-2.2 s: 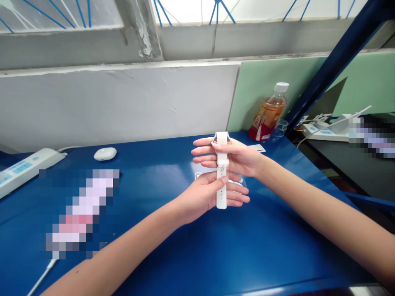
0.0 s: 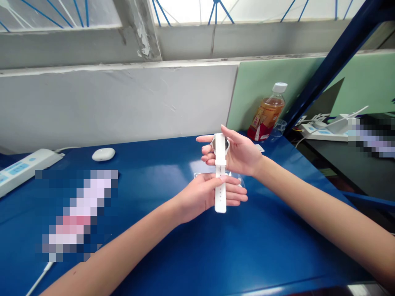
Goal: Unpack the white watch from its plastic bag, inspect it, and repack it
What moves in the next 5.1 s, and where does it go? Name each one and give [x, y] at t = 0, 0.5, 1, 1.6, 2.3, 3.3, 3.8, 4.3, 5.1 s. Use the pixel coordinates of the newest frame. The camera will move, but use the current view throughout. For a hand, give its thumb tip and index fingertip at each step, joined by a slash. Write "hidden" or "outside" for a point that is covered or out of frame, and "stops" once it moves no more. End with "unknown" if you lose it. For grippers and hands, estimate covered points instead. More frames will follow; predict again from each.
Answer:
white wristwatch: [220, 158] [222, 142] [218, 154] [220, 158] [206, 147] [237, 176] [243, 170] [236, 175] [234, 178]
left hand: [229, 175]/[241, 183] [218, 160]/[223, 158] [232, 170]/[231, 174] [233, 170]/[235, 178] [216, 157]/[221, 164] [226, 183]/[230, 168] [217, 194]/[215, 172] [214, 190]/[212, 168] [214, 193]/[213, 174]
right hand: [219, 126]/[201, 139] [226, 118]/[224, 126] [211, 137]/[206, 147] [228, 115]/[197, 141] [223, 121]/[208, 130] [239, 174]/[236, 171] [251, 166]/[247, 166] [238, 173]/[238, 173] [236, 182]/[230, 177]

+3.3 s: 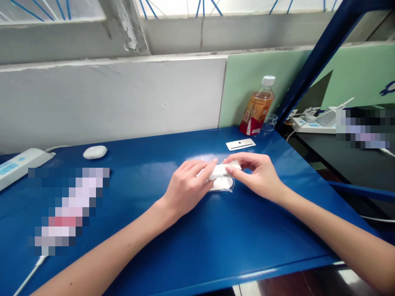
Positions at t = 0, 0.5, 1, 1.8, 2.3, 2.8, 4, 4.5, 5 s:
white wristwatch: [225, 169] [232, 164] [225, 169] [224, 172] [223, 172] [218, 173] hidden hidden hidden
clear plastic bag with white label: [217, 182] [212, 178] [209, 175] [208, 177] [209, 178] [209, 177] [211, 179] [208, 179] [208, 179]
left hand: [214, 177]/[219, 162] [207, 188]/[205, 167] [203, 184]/[202, 163] [203, 187]/[204, 169] [203, 187]/[201, 170] [204, 186]/[202, 170] [202, 187]/[207, 171] stops
right hand: [226, 168]/[224, 165] [240, 160]/[237, 160] [228, 167]/[227, 167] [225, 176]/[220, 172] [232, 175]/[227, 168] [224, 175]/[222, 171] [236, 163]/[228, 157] [224, 182]/[214, 175] [221, 185]/[213, 181]

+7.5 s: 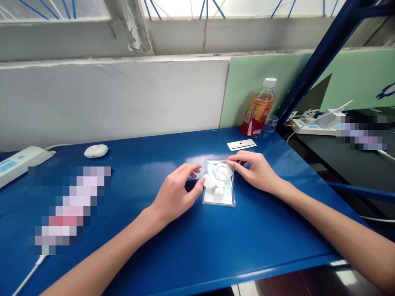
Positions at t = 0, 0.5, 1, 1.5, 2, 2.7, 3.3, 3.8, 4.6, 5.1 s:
white wristwatch: [222, 175] [219, 180] [220, 180] [216, 179] [215, 178] [216, 176] [216, 176] [215, 176] [214, 171] [216, 178]
clear plastic bag with white label: [219, 183] [218, 188] [219, 188] [216, 185] [215, 184] [215, 183] [215, 182] [215, 182] [210, 177] [210, 178]
left hand: [201, 179]/[202, 169] [197, 180]/[203, 171] [196, 179]/[196, 175] [212, 206]/[206, 166] [212, 205]/[205, 165] [210, 200]/[204, 164] [211, 203]/[204, 164] [210, 201]/[203, 164] [199, 184]/[201, 165] [204, 191]/[202, 165]
right hand: [230, 163]/[226, 165] [226, 175]/[219, 165] [226, 198]/[216, 164] [229, 200]/[216, 163] [226, 205]/[215, 163] [228, 203]/[218, 159] [228, 202]/[218, 159] [226, 202]/[216, 161] [226, 179]/[221, 166] [228, 187]/[216, 161]

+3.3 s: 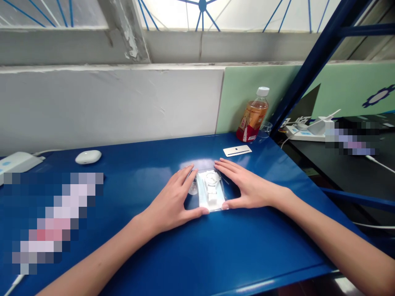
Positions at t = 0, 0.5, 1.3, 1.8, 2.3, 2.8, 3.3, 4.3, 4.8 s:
clear plastic bag with white label: [210, 190] [210, 190] [206, 184] [206, 186] [207, 184] stops
left hand: [207, 211]/[200, 171] [206, 209]/[199, 171] [194, 192]/[196, 171] [200, 199]/[198, 172] [201, 199]/[196, 171] [201, 199]/[194, 171] [201, 199]/[192, 172] [201, 202]/[195, 172] [196, 191]/[197, 178]
right hand: [223, 211]/[214, 166] [222, 211]/[212, 167] [222, 187]/[217, 173] [224, 195]/[211, 168] [224, 199]/[213, 170] [223, 199]/[216, 170] [223, 196]/[215, 169] [225, 197]/[218, 168] [226, 188]/[215, 181]

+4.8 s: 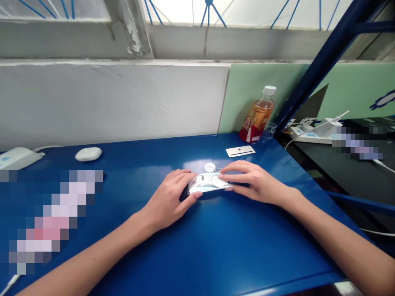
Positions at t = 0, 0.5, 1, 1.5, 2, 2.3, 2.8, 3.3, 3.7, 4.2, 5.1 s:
left hand: [199, 192]/[199, 178] [199, 196]/[198, 165] [201, 201]/[200, 175] [202, 201]/[199, 175] [201, 201]/[199, 176] [200, 201]/[199, 176] [201, 202]/[197, 174] [200, 201]/[200, 172] [201, 201]/[201, 176] stops
right hand: [229, 189]/[218, 182] [227, 172]/[224, 167] [227, 188]/[217, 171] [227, 205]/[216, 171] [227, 202]/[216, 171] [227, 204]/[217, 172] [227, 203]/[218, 172] [225, 199]/[218, 171] [229, 184]/[221, 173] [231, 184]/[218, 179] [237, 178]/[227, 176]

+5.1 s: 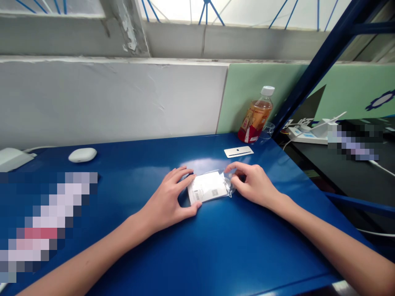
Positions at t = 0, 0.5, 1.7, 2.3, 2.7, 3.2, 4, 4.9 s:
white wristwatch: hidden hidden [226, 181] [235, 179] [246, 160] [256, 162] [206, 146] [207, 150]
clear plastic bag with white label: [209, 187] [206, 185] [204, 189] [203, 188] [204, 189] [207, 189] [213, 195] [213, 195]
left hand: [198, 203]/[199, 178] [194, 200]/[195, 172] [195, 202]/[196, 178] [196, 202]/[197, 182] [194, 202]/[196, 181] [200, 208]/[197, 171] [218, 162]/[228, 175] [218, 166]/[228, 176]
right hand: [235, 180]/[225, 178] [228, 180]/[218, 176] [236, 186]/[230, 178] [233, 188]/[230, 180] [246, 156]/[246, 156] [264, 144]/[253, 156] [200, 129]/[180, 125] [204, 127]/[181, 139]

